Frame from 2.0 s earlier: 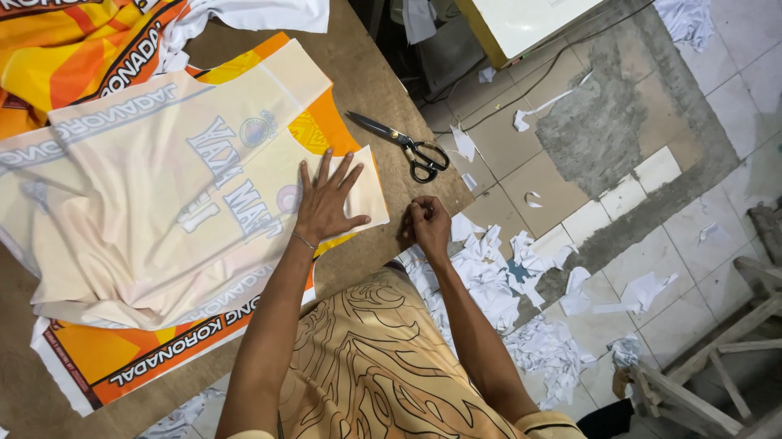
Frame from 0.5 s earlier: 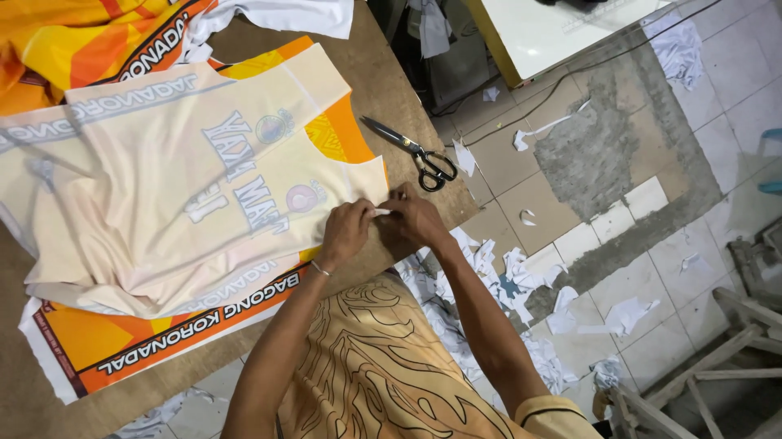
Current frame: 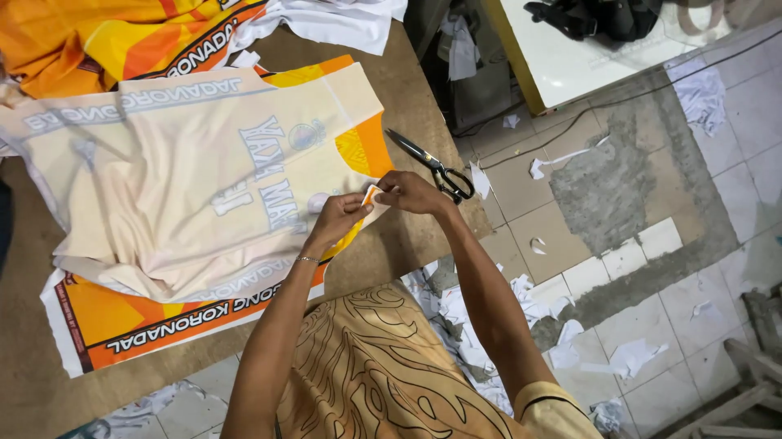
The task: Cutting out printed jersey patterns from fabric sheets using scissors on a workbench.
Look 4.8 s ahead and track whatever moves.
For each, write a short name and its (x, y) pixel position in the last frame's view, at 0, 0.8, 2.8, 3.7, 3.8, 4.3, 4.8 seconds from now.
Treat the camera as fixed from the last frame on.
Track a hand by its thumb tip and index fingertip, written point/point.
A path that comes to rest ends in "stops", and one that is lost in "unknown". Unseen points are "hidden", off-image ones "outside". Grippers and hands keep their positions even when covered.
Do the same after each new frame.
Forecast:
orange number 19 jersey panel with cream reverse: (171, 317) (171, 317) (193, 230) (233, 254) (237, 262) (224, 276) (203, 246)
left hand: (374, 207)/(373, 199) (331, 230)/(327, 218) (164, 263)/(144, 232) (121, 401)/(124, 396) (129, 418)/(135, 416) (85, 338)/(54, 360) (50, 352)/(60, 364)
right hand: (377, 200)/(381, 196) (389, 207)/(391, 198) (246, 239)/(249, 196) (371, 282)/(363, 270) (390, 271)/(379, 267) (367, 190)/(381, 171) (377, 107)/(401, 94)

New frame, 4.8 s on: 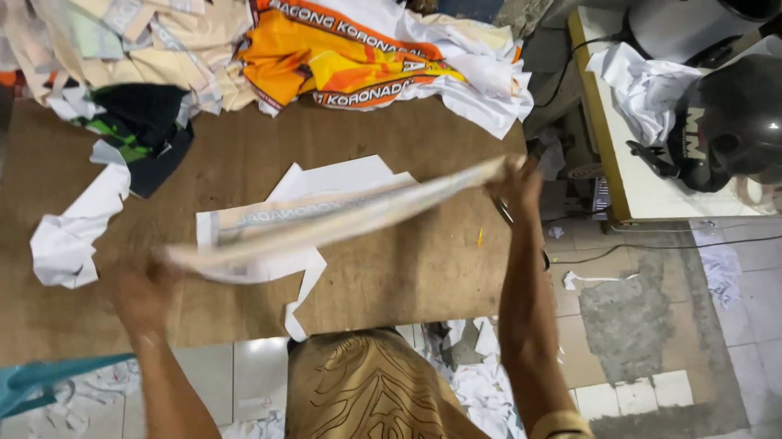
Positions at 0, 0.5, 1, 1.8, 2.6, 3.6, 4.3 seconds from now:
orange number 19 jersey panel with cream reverse: (342, 219) (333, 76) (345, 169) (333, 219) (344, 239) (337, 244) (335, 238)
left hand: (168, 264)/(168, 278) (22, 123)/(7, 98) (288, 212)/(284, 196) (266, 273)/(248, 248) (222, 214)/(216, 193) (254, 215)/(252, 205) (224, 197)/(218, 191)
right hand: (501, 167)/(517, 165) (615, 101)/(624, 90) (426, 208)/(439, 190) (414, 246)/(417, 236) (426, 269)/(447, 236) (429, 217)/(442, 207) (415, 229)/(433, 210)

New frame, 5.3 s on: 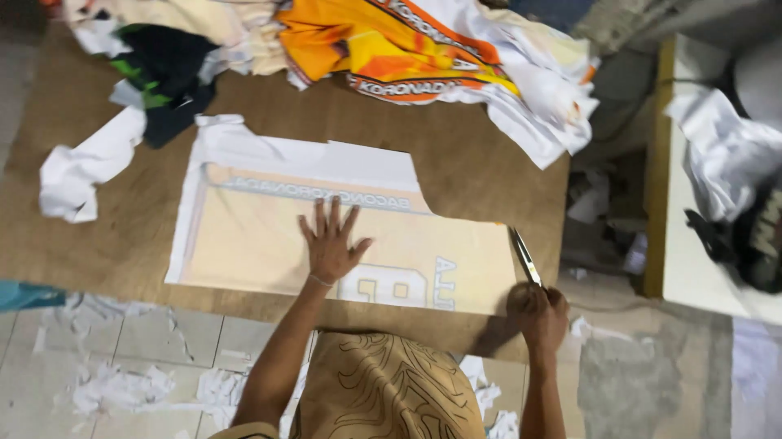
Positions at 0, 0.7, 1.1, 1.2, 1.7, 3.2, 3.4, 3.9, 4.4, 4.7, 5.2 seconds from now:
black-handled tailor scissors: (532, 271) (539, 271) (513, 264) (513, 263) (503, 263) (423, 190) (406, 187) (375, 183) (351, 182) (348, 181) (322, 181)
orange number 19 jersey panel with cream reverse: (342, 238) (343, 240) (338, 240) (339, 239) (340, 242) (326, 240) stops
left hand: (369, 239)/(353, 199) (191, 270)/(181, 278) (189, 276)/(171, 276) (189, 277)/(172, 276) (252, 256)/(221, 238) (420, 271)/(413, 242) (419, 273)/(412, 243) (419, 273)/(410, 242) (420, 273)/(409, 243) (419, 275)/(409, 245) (416, 279)/(407, 245)
right hand: (529, 303)/(531, 285) (535, 299)/(551, 274) (490, 291)/(513, 282) (491, 292)/(515, 283) (487, 282)/(506, 274) (442, 209)/(438, 192) (417, 215)/(421, 187) (387, 211)/(394, 182) (363, 213)/(374, 182) (363, 209)/(369, 182) (333, 207)/(346, 183)

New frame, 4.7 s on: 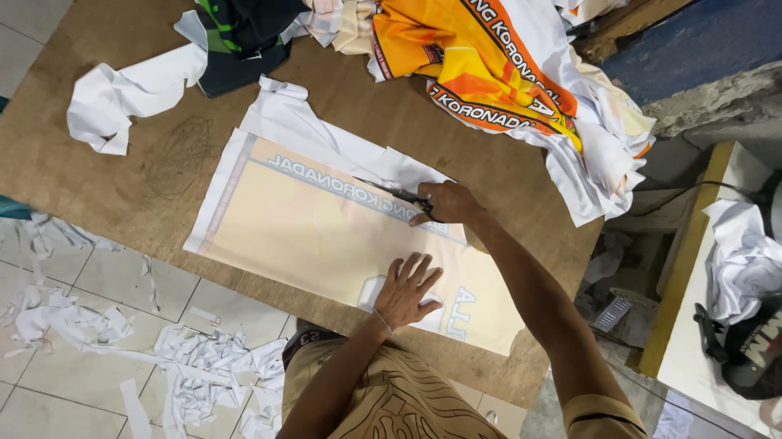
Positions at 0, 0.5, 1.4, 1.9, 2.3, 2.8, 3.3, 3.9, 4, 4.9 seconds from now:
black-handled tailor scissors: (401, 194) (377, 188) (328, 165) (298, 159) (269, 142) (444, 193) (452, 287) (468, 303) (432, 308) (191, 301)
orange number 19 jersey panel with cream reverse: (354, 240) (354, 240) (354, 240) (354, 240) (354, 240) (354, 240) (354, 240) (354, 240) (354, 240) (363, 255)
left hand: (443, 304)/(440, 272) (442, 309)/(440, 273) (332, 248)/(322, 218) (332, 249)/(318, 219) (332, 250)/(318, 219) (407, 201)/(392, 172) (251, 146)/(227, 139) (157, 244)/(144, 236) (178, 247)/(177, 240) (205, 264)/(206, 266)
right hand: (409, 227)/(420, 200) (382, 217)/(397, 195) (337, 196)/(351, 174) (301, 188)/(321, 168) (276, 172)/(293, 153) (418, 205)/(445, 206) (433, 310)/(451, 312) (438, 320)/(453, 327) (405, 328)/(421, 333) (166, 316)/(185, 323)

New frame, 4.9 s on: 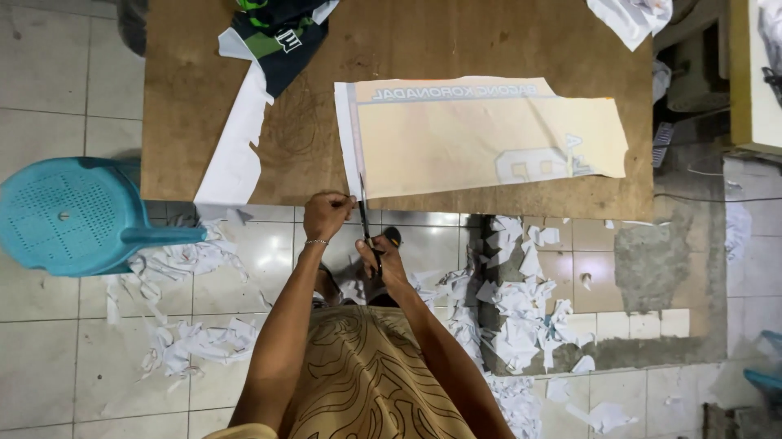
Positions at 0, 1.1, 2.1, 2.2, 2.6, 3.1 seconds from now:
black-handled tailor scissors: (365, 226) (363, 179) (398, 126) (424, 121) (577, 142) (598, 159)
orange number 19 jersey panel with cream reverse: (479, 138) (485, 138) (495, 141) (491, 140) (527, 142) (467, 44)
left hand: (355, 198)/(353, 202) (351, 206)/(354, 204) (377, 182)/(371, 170) (347, 162)/(344, 151) (524, 137)/(530, 116) outside
right hand: (357, 240)/(364, 248) (356, 182)/(364, 200) (384, 142)/(399, 149) (412, 144)/(424, 150) (558, 148)/(564, 157) (585, 159)/(583, 173)

